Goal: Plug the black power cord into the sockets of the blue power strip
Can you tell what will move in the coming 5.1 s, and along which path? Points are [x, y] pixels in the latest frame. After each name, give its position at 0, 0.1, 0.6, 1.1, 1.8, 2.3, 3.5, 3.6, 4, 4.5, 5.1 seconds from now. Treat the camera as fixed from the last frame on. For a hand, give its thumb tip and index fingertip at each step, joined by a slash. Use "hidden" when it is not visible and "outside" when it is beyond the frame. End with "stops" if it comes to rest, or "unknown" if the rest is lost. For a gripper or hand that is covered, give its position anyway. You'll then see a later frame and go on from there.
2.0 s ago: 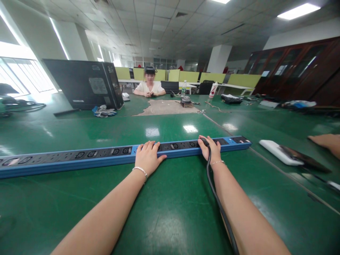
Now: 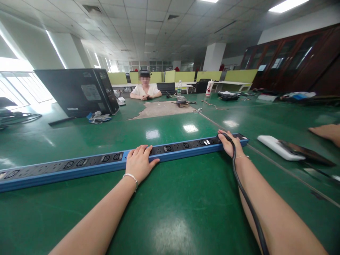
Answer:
black power cord with plug: [226, 136] [225, 136] [223, 139] [227, 138] [232, 137] [231, 133] hidden hidden [224, 140] [231, 131] [200, 141]

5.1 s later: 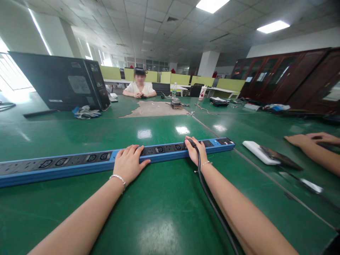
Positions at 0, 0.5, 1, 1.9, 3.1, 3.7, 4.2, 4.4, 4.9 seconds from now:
black power cord with plug: [192, 143] [190, 146] [185, 136] [156, 147] [151, 152] [145, 137] [109, 150] [110, 151] [115, 155]
left hand: [148, 159]/[144, 147] [148, 159]/[144, 147] [149, 160]/[144, 147] [147, 159]/[143, 147] [148, 157]/[150, 147] [145, 142]/[145, 133] [115, 152]/[114, 146] [117, 152]/[116, 146] [119, 156]/[119, 149]
right hand: [187, 141]/[185, 139] [184, 145]/[185, 140] [183, 137]/[180, 134] [150, 145]/[152, 141] [155, 160]/[152, 144] [155, 160]/[153, 142] [155, 160]/[150, 146] stops

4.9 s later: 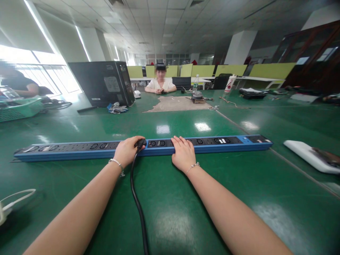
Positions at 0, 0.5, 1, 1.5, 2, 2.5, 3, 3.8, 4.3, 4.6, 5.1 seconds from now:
black power cord with plug: [141, 144] [140, 143] [140, 144] [104, 141] [107, 145] [109, 145] [99, 133] [138, 141] [141, 143] [140, 143] [156, 131]
left hand: [144, 145]/[144, 140] [144, 145]/[143, 139] [143, 144]/[142, 137] [110, 142]/[109, 136] [114, 146]/[113, 140] [114, 146]/[113, 141] [109, 137]/[107, 130] [143, 144]/[141, 137] [144, 145]/[143, 139] [145, 146]/[144, 140] [159, 135]/[157, 127]

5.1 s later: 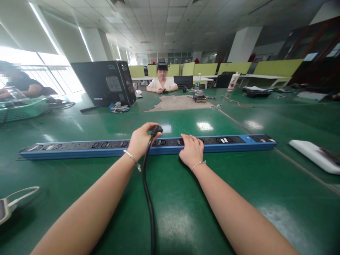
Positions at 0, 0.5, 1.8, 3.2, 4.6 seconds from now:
black power cord with plug: [156, 130] [171, 138] [172, 144] [215, 140] [246, 136]
left hand: [160, 134]/[158, 126] [174, 141]/[173, 135] [170, 144]/[170, 136] [174, 148]/[170, 135] [173, 148]/[170, 136]
right hand: [185, 147]/[182, 136] [183, 147]/[180, 137] [172, 145]/[166, 139] [211, 140]/[206, 134] [244, 136]/[242, 130]

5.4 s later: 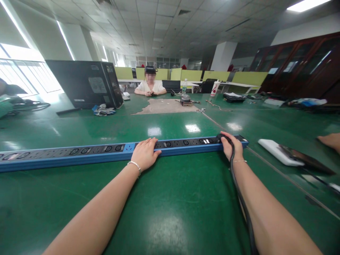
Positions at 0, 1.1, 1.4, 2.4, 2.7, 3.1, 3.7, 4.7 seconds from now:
black power cord with plug: [224, 137] [230, 138] [230, 133] [222, 139] [222, 138] [200, 137] [196, 141] [159, 141]
left hand: [160, 150]/[157, 140] [160, 151]/[157, 140] [160, 150]/[157, 140] [160, 150]/[157, 140] [160, 150]/[157, 140] [160, 150]/[157, 140] [160, 150]/[157, 140] [157, 149]/[150, 138]
right hand: [226, 137]/[225, 132] [228, 140]/[226, 135] [230, 135]/[230, 130] [221, 140]/[219, 135] [222, 139]/[222, 133] [199, 138]/[198, 133] [195, 143]/[193, 136] [157, 142]/[156, 136]

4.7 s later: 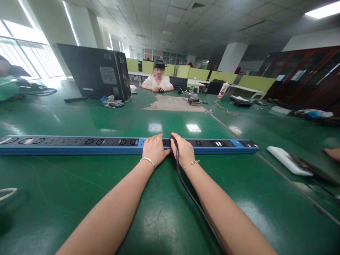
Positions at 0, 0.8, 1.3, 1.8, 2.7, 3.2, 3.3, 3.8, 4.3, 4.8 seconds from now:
black power cord with plug: [173, 139] [175, 144] [174, 145] [173, 140] [139, 139] [141, 142] [141, 142] [136, 136] [105, 137] [106, 141]
left hand: [170, 147]/[163, 135] [171, 147]/[176, 135] [173, 144]/[176, 138] [172, 140]/[175, 133] [142, 141]/[142, 134] [145, 143]/[145, 137] [145, 144]/[145, 138] [139, 137]/[137, 130] [109, 141]/[108, 134] [112, 144]/[111, 136]
right hand: [172, 140]/[170, 134] [177, 149]/[172, 136] [176, 149]/[176, 138] [175, 148]/[175, 138] [175, 151]/[175, 138] stops

